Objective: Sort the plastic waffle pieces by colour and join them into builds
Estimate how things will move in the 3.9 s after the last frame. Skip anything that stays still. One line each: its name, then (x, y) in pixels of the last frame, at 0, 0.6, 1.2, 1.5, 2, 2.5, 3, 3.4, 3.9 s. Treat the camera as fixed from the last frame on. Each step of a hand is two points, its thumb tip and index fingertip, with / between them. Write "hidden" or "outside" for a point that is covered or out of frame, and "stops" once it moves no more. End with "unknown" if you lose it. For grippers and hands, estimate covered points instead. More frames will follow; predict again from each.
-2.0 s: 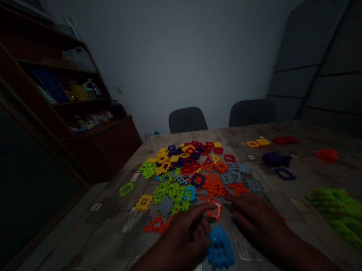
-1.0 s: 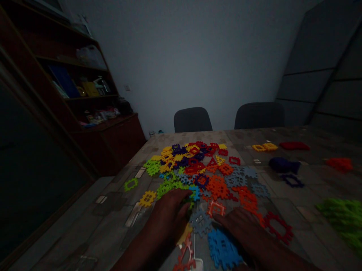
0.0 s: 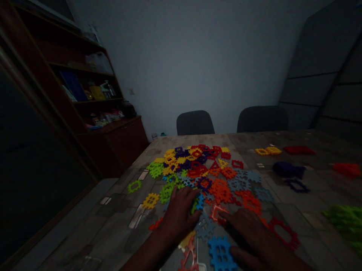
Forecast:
blue waffle grid piece: (199, 202) (198, 205) (220, 245) (222, 251) stops
left hand: (197, 212)/(200, 192) (193, 217)/(200, 197) outside/(226, 218) outside/(229, 225) outside/(228, 221) (207, 249)/(223, 221) (192, 214)/(197, 221) (194, 222)/(198, 229) (199, 225)/(206, 230)
right hand: (233, 251)/(218, 217) (237, 239)/(222, 215) (244, 220)/(232, 199) (243, 222)/(229, 205) (239, 235)/(226, 210) (241, 230)/(228, 208) outside/(210, 223) outside/(212, 224) (227, 267)/(209, 221)

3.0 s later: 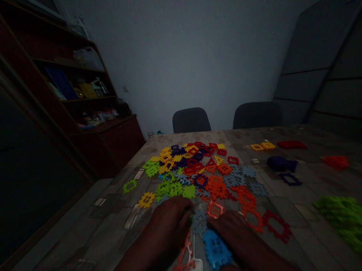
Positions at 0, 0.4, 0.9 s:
left hand: (188, 212)/(193, 218) (190, 219)/(194, 225) (195, 222)/(202, 226)
right hand: outside/(206, 219) (223, 266)/(207, 220) (224, 260)/(205, 218)

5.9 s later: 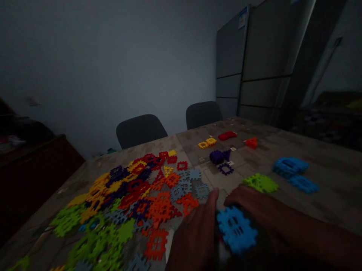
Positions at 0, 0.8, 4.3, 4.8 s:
blue waffle grid piece: (236, 228) (340, 180) (303, 178) (303, 178)
stack of blue waffle pieces: (237, 233) (340, 184) (304, 183) (304, 183)
left hand: (219, 239)/(219, 191) (345, 200)/(313, 164) unknown
right hand: (241, 235)/(227, 222) (327, 164)/(315, 158) (293, 149)/(296, 147) (312, 148)/(301, 149)

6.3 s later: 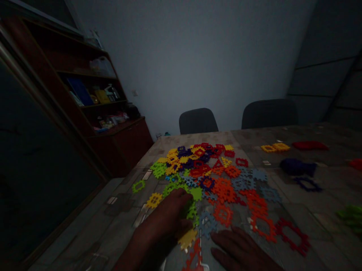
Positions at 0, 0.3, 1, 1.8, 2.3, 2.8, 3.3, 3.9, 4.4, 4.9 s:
green square frame piece: hidden hidden hidden (234, 255) (234, 257) outside outside outside outside (246, 265)
green toothed ring piece: hidden hidden hidden hidden (196, 196) (225, 228) (246, 264) (246, 269) (250, 236) (251, 220)
left hand: (186, 226)/(194, 201) (191, 225)/(198, 207) (190, 210)/(199, 200) (180, 198)/(186, 196) (194, 210)/(195, 207) (212, 223)/(215, 230) (225, 245)/(237, 241) (209, 239)/(221, 221) (210, 229)/(218, 228) outside/(248, 256)
right hand: outside/(211, 251) (239, 251)/(221, 236) (242, 244)/(230, 247) (247, 226)/(237, 231) (246, 263)/(226, 241) (244, 225)/(235, 229) (245, 224)/(234, 225) outside/(224, 249) (261, 260)/(239, 212) (260, 235)/(243, 198)

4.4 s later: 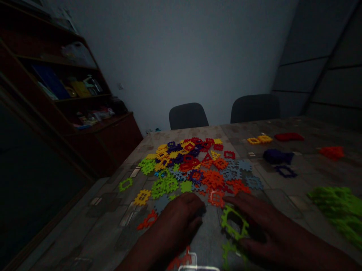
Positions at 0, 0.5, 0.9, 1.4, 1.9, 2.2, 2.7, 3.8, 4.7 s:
green square frame piece: (234, 256) (231, 248) (221, 227) (218, 229) (229, 238) (236, 224) (231, 240) (236, 231) (235, 235)
green toothed ring piece: (234, 222) (236, 208) (221, 223) (218, 227) (229, 236) (235, 222) (231, 238) (236, 229) (235, 233)
green waffle piece with square hole: (176, 203) (176, 203) (176, 203) (176, 203) (176, 203) (176, 203) (178, 203) (211, 237) (211, 237)
left hand: (197, 220)/(206, 218) (226, 265)/(233, 240) (187, 197)/(197, 191) (176, 190)/(182, 180) (180, 192)/(184, 179) (169, 212)/(177, 193) (174, 215)/(183, 197) (184, 200)/(189, 189) (163, 183)/(167, 176)
right hand: (244, 242)/(225, 201) (244, 220)/(229, 188) (226, 237)/(216, 202) (230, 254)/(206, 214) (242, 251)/(212, 215) (245, 234)/(222, 205) (249, 250)/(216, 211) (251, 250)/(223, 210) (248, 246)/(217, 213)

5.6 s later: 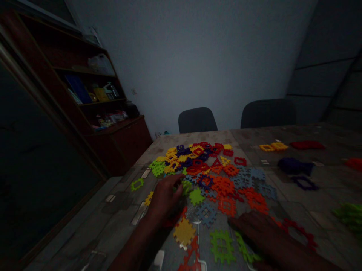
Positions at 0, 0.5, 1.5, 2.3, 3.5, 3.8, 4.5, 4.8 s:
green open waffle piece: (184, 187) (218, 229) (236, 247) (255, 244) stops
green waffle grid piece: hidden (180, 189) (182, 191) (183, 190) (189, 193) (224, 242) (222, 244) (222, 244)
left hand: (181, 186)/(187, 178) (218, 226)/(217, 218) (189, 190)/(195, 185) (180, 196)/(185, 182) (186, 200)/(191, 177) (221, 266)/(232, 223) (169, 198)/(175, 187) (169, 198)/(174, 188)
right hand: (264, 265)/(227, 222) (266, 265)/(226, 223) outside/(224, 218) (273, 264)/(237, 216) (271, 264)/(238, 216) (272, 262)/(235, 215) (270, 263)/(237, 217) (270, 262)/(238, 218)

